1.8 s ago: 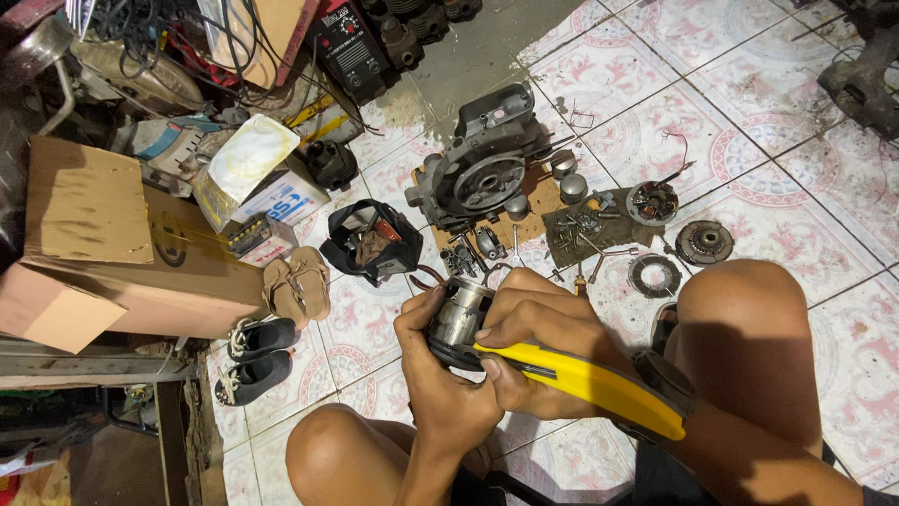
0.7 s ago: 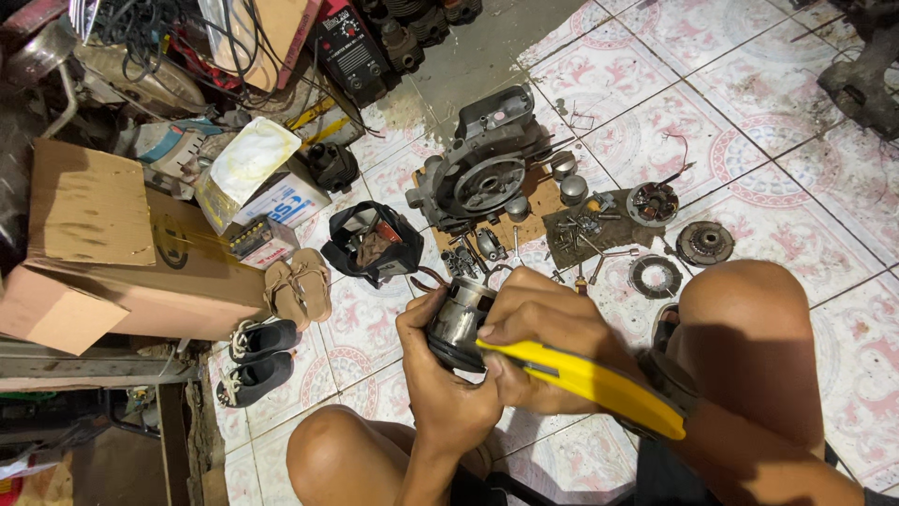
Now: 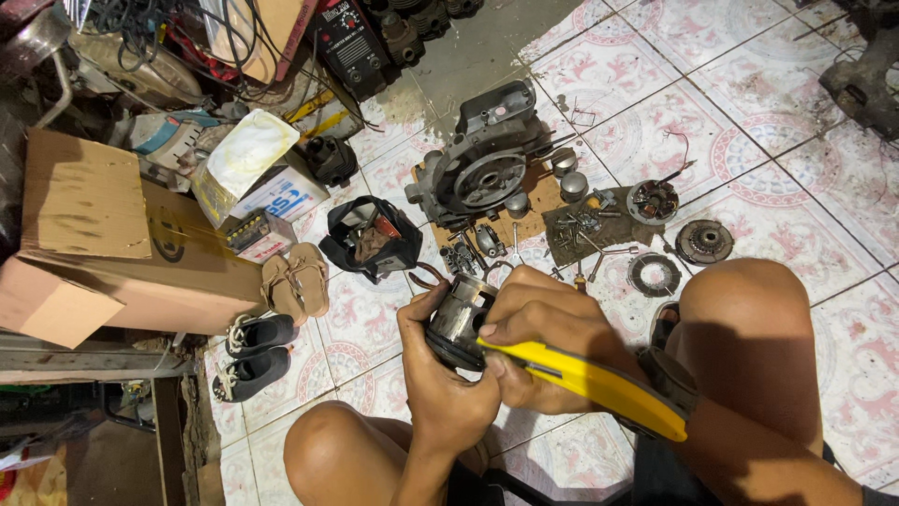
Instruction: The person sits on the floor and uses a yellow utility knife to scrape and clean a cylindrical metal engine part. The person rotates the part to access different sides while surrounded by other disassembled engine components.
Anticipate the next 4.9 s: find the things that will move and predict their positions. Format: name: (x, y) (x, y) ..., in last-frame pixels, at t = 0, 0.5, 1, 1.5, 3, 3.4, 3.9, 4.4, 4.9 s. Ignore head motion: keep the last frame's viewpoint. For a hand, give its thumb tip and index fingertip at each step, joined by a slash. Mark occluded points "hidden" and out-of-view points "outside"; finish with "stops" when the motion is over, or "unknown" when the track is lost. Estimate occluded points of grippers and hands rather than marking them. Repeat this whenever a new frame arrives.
metal engine piston: (459, 322) (459, 323) (456, 323) (450, 318) (462, 301) (460, 310) (448, 324) stops
yellow utility knife: (587, 381) (589, 381) (587, 372) (519, 446) (575, 324) (577, 337) (555, 368) (556, 374) (549, 378)
left hand: (497, 349)/(447, 294) (495, 349)/(445, 295) (494, 342)/(435, 295) (486, 336)/(422, 300) (435, 306)/(447, 267) (412, 301)/(453, 282) (396, 311)/(443, 272) (408, 314)/(441, 271) (410, 312)/(440, 273)
right hand: (493, 366)/(499, 344) (496, 362)/(494, 337) (497, 342)/(495, 321) (469, 388)/(453, 380) (498, 301)/(507, 274) (499, 311)/(504, 290) (476, 349)/(479, 330) (475, 358)/(478, 336) (471, 364)/(472, 342)

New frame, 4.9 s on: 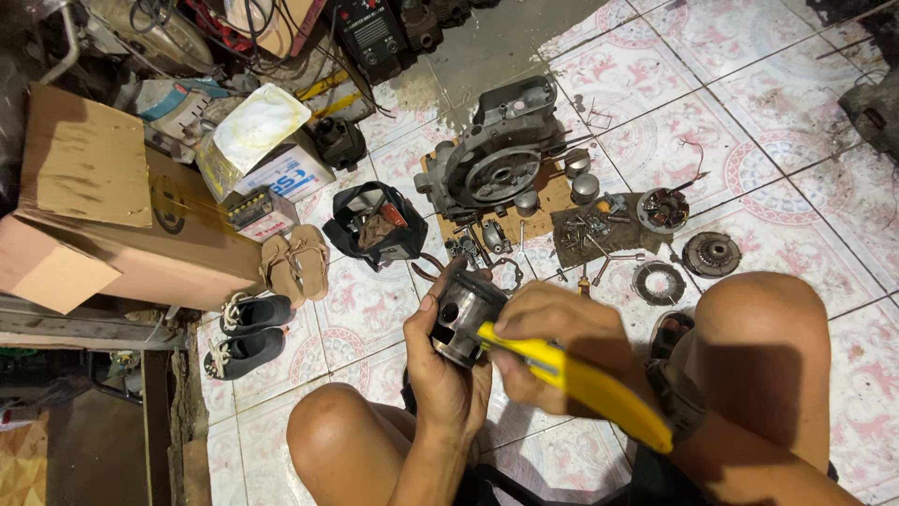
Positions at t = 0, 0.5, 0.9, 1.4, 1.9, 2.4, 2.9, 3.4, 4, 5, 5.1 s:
left hand: (427, 302)/(459, 264) (427, 296)/(471, 277) (426, 297)/(469, 275) (428, 299)/(465, 274) (430, 299)/(475, 275) (432, 299)/(476, 271) (430, 299)/(479, 273) (429, 298)/(476, 270) (429, 300)/(470, 267) (431, 297)/(485, 272) (429, 299)/(481, 274)
right hand: (495, 359)/(499, 336) (501, 351)/(509, 324) (502, 349)/(513, 322) (498, 356)/(512, 326) stops

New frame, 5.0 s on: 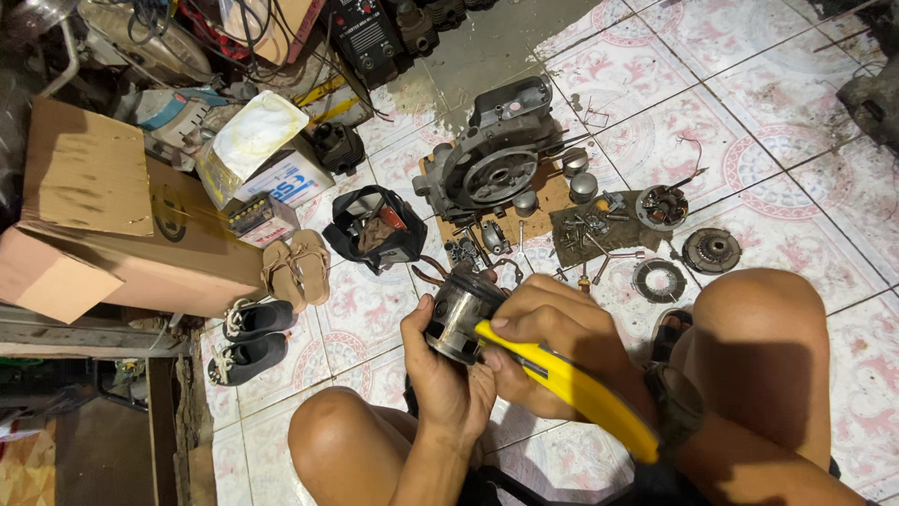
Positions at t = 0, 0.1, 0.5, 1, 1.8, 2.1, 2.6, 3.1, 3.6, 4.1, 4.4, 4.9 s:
yellow utility knife: (572, 385) (573, 386) (573, 379) (575, 383) (573, 383) (573, 383) (573, 377) (595, 314) (582, 339) (568, 392) stops
left hand: (426, 300)/(480, 274) (425, 302)/(477, 276) (423, 301)/(477, 276) (424, 304)/(469, 272) (425, 306)/(461, 276) (427, 305)/(462, 274) (426, 304)/(465, 274) (416, 282)/(479, 287) (411, 287)/(474, 287) (415, 291)/(483, 295) (420, 293)/(483, 296) (423, 294)/(481, 296)
right hand: (488, 356)/(506, 335) (491, 358)/(503, 333) (492, 355)/(502, 331) (491, 355)/(505, 329) (487, 366)/(499, 344) (487, 356)/(502, 334) (488, 354)/(503, 329) (511, 304)/(520, 288) (502, 323)/(507, 305) (482, 374)/(495, 349) (485, 365)/(501, 344) (485, 364)/(505, 343)

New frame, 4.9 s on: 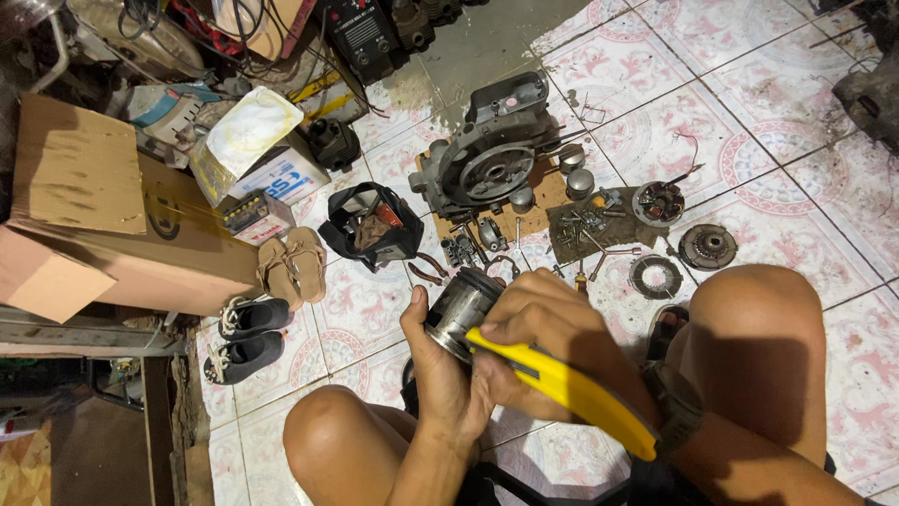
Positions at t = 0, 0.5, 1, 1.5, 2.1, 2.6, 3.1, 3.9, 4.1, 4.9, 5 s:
metal engine piston: (462, 313) (460, 309) (456, 310) (458, 312) (457, 313) (456, 315) (453, 319) (445, 326) stops
yellow utility knife: (566, 387) (525, 427) (521, 410) (599, 376) (568, 378) (571, 373) (577, 370) (576, 380) stops
left hand: (418, 292)/(477, 294) (406, 291)/(470, 293) (405, 293)/(462, 289) (411, 294)/(456, 284) (415, 296)/(472, 286) (416, 295)/(469, 283) (412, 297)/(454, 284) (403, 303)/(458, 277) (403, 304)/(456, 277) (411, 312)/(454, 279) (412, 314)/(455, 278)
right hand: (480, 363)/(500, 342) (479, 358)/(448, 337) (483, 341)/(454, 309) (507, 350)/(487, 329) (488, 367)/(475, 340) (488, 361)/(478, 334) (494, 344)/(489, 318) (496, 351)/(496, 328) (493, 361)/(492, 331) (501, 352)/(499, 328) (501, 358)/(499, 332)

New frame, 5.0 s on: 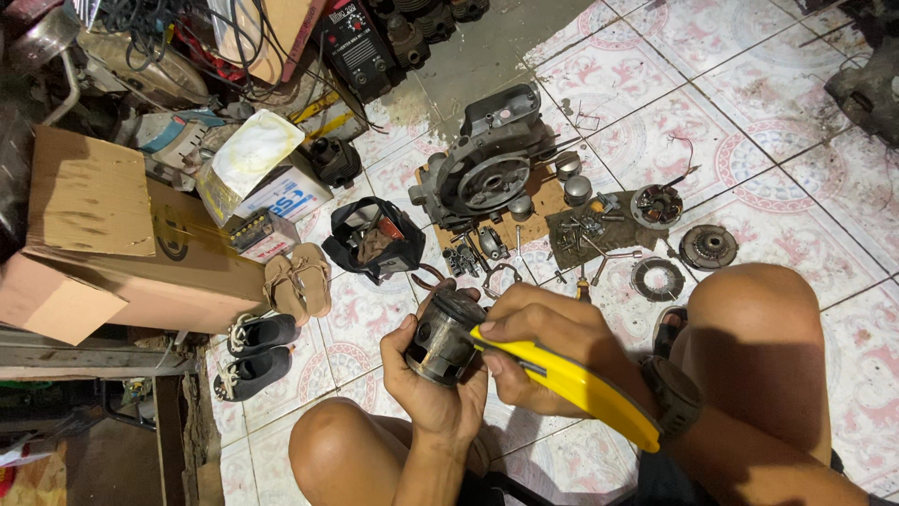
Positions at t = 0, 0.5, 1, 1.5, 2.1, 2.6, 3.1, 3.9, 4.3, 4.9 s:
metal engine piston: (444, 337) (443, 340) (448, 340) (454, 316) (463, 291) (458, 296) (459, 298) (462, 300) (470, 299) (467, 293)
yellow utility knife: (570, 382) (573, 378) (575, 376) (584, 355) (590, 336) (584, 336) (582, 349) (586, 345) (589, 336) (586, 352)
left hand: (408, 323)/(450, 287) (406, 323)/(446, 287) (409, 324)/(449, 285) (420, 316)/(446, 275) (462, 324)/(431, 266) (455, 329)/(428, 264) (461, 334)/(429, 266) (463, 333)/(431, 271) (468, 331)/(440, 264) (471, 324)/(438, 266)
right hand: (492, 362)/(490, 336) (491, 351)/(494, 329) (493, 350)/(496, 327) (503, 326)/(507, 308) (515, 309)/(518, 285) (504, 311)/(506, 289) (501, 323)/(507, 300) (506, 313)/(514, 294) (507, 304)/(520, 288) (506, 324)/(512, 301)

